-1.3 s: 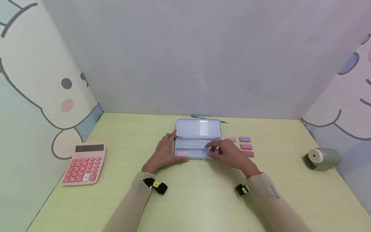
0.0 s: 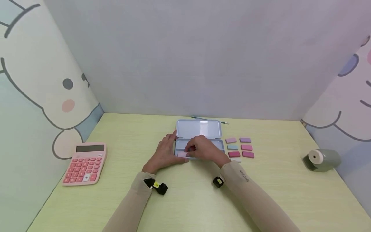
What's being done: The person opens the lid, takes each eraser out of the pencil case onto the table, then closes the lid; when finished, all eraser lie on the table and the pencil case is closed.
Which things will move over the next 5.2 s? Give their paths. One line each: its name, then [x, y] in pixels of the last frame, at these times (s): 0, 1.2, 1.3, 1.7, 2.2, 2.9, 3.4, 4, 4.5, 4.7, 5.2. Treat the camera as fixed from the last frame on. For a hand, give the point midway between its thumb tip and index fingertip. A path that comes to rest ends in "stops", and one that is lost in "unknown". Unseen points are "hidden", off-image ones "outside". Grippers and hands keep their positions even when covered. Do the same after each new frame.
pale pink eraser: [182, 155] [185, 154] [187, 152] [209, 148] [240, 152] [250, 162] [249, 160] stops
right hand: [186, 156] [189, 153] [191, 151] [211, 149] [245, 154] [254, 163] [252, 163] [238, 144] [223, 128] [221, 125] [221, 122]

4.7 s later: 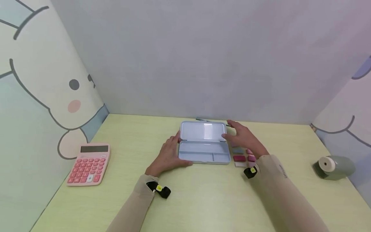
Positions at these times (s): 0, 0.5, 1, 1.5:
light blue pencil case with hinged lid: [204, 142] [204, 141] [204, 146] [203, 151]
right hand: [226, 128] [226, 124] [230, 132] [227, 151]

